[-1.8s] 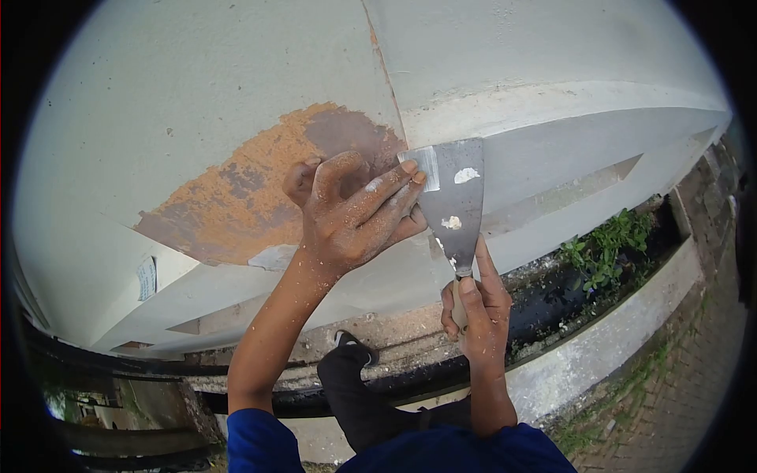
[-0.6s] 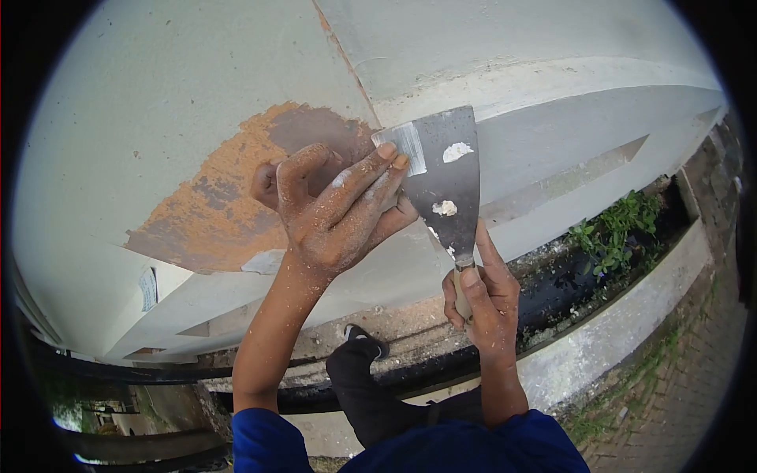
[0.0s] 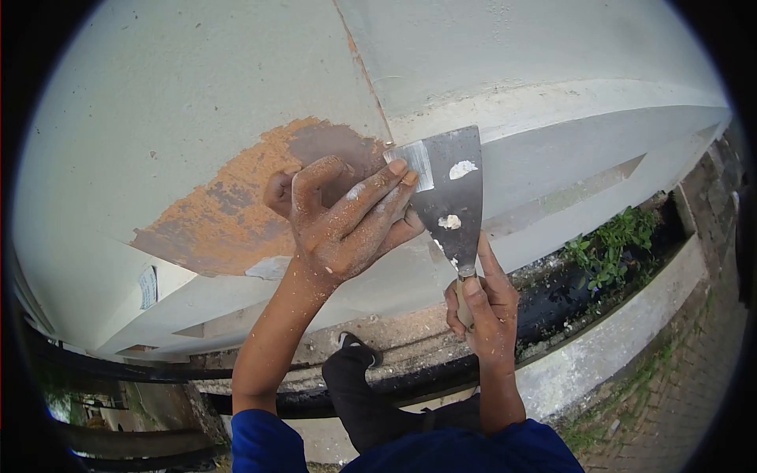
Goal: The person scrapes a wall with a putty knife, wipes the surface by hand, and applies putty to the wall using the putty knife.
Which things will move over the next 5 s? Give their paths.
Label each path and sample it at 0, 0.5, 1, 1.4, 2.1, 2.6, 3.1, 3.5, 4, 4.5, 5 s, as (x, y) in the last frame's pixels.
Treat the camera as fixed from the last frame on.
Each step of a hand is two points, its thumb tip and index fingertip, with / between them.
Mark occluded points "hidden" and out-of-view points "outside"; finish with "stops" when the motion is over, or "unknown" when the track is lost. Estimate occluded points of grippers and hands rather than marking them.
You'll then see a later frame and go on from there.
metal putty knife: (451, 223) (451, 222) (455, 223) (451, 210) (452, 210) (450, 217) (447, 221) (450, 224) (451, 223) (449, 214) (451, 207)
left hand: (419, 224)/(403, 180) (415, 219)/(401, 178) (414, 215)/(399, 178) (417, 215)/(402, 177) (415, 208)/(403, 175) (415, 219)/(403, 183) (410, 220)/(394, 180) (413, 225)/(400, 184) (413, 220)/(403, 182) (412, 212)/(401, 176) (414, 208)/(398, 164)
right hand: (467, 274)/(472, 225) (468, 276)/(473, 228) (471, 282)/(477, 229) (471, 276)/(476, 224) (473, 274)/(475, 223) (469, 281)/(475, 229) (466, 283)/(473, 231) (465, 286)/(473, 235) (464, 291)/(477, 237) (463, 286)/(477, 230) (468, 282)/(479, 227)

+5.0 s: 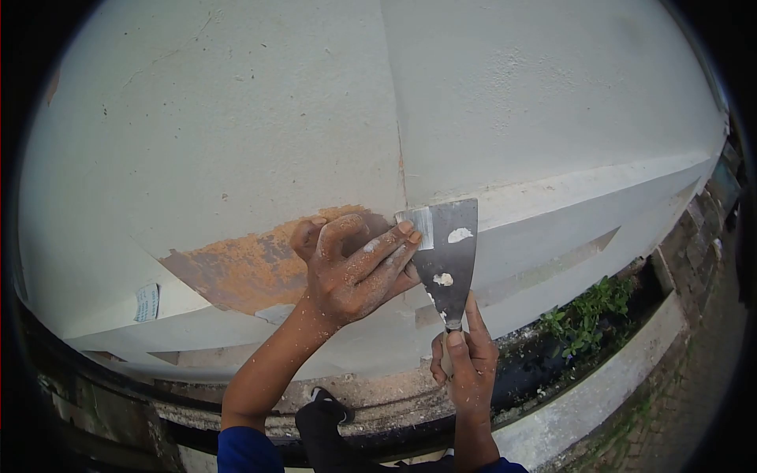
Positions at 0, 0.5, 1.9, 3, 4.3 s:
right hand: (453, 337)/(464, 297) (455, 329)/(464, 289) (463, 332)/(468, 293) (469, 328)/(473, 289) (454, 341)/(462, 301)

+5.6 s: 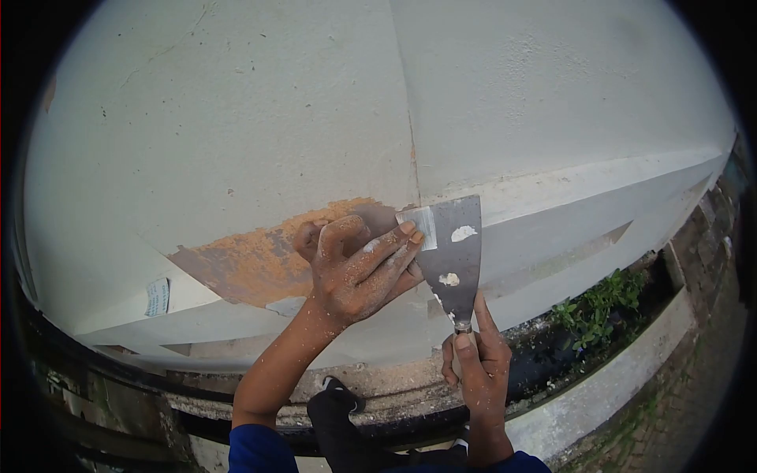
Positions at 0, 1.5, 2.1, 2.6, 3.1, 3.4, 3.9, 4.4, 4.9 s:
metal putty knife: (451, 280) (453, 285) (451, 273) (457, 271) (457, 265) stops
left hand: (420, 273)/(412, 244) (420, 272)/(419, 247) (420, 267)/(418, 242) (430, 265)/(425, 236) (423, 265)/(421, 232) (422, 263)/(416, 232) (423, 262)/(418, 228) (418, 257)/(413, 223) (423, 262)/(419, 229)

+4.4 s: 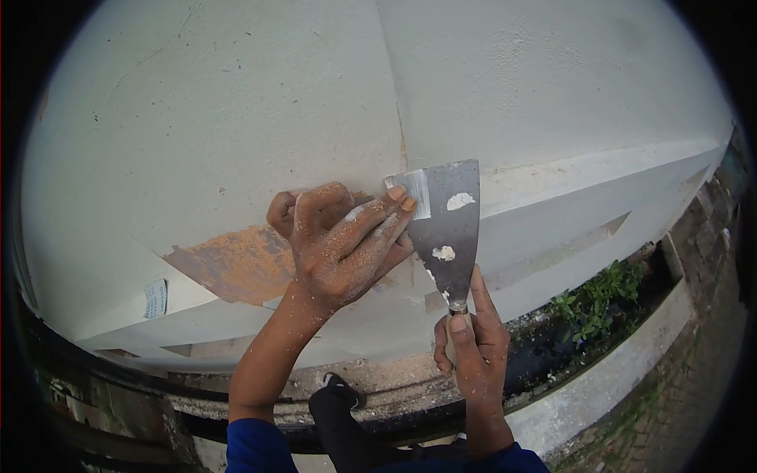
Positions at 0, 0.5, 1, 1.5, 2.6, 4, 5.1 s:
metal putty knife: (445, 254) (449, 258) (449, 269) (450, 271) (449, 252) (452, 256) (453, 246)
left hand: (412, 251)/(405, 216) (417, 256)/(412, 223) (412, 259)/(413, 223) (414, 260)/(417, 224) (416, 249)/(413, 211) (413, 248)/(409, 210) (416, 236)/(407, 205)

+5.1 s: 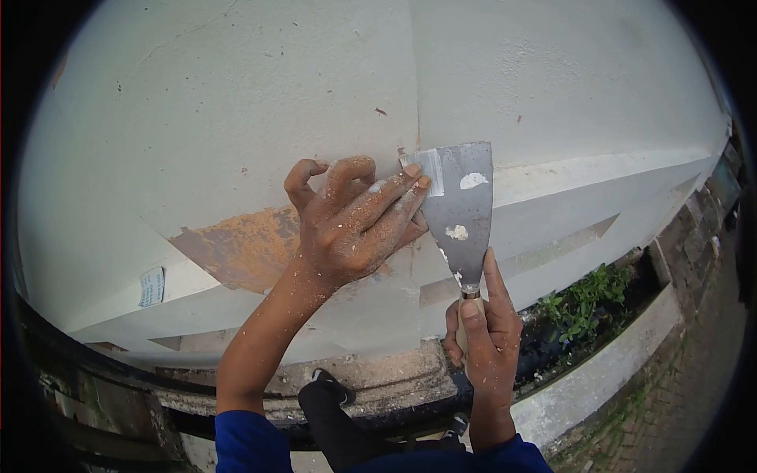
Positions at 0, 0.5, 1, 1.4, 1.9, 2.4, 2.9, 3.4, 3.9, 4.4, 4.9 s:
metal putty knife: (458, 233) (455, 220) (454, 214) (457, 235) (456, 232) (456, 225) (456, 216) (456, 211) (461, 227) (461, 233) (463, 233)
left hand: (424, 222)/(419, 194) (421, 212)/(416, 180) (418, 209)/(415, 175) (421, 226)/(418, 191) (421, 224)/(420, 193) (420, 224)/(419, 183) (421, 219)/(418, 175) (422, 206)/(416, 172) (427, 219)/(422, 183) stops
right hand: (469, 299)/(482, 255) (469, 295)/(484, 246) (464, 286)/(479, 239) (468, 300)/(479, 254) (470, 300)/(480, 254) (468, 292)/(477, 245) (471, 291)/(481, 243) (474, 283)/(481, 236) (479, 290)/(485, 243) stops

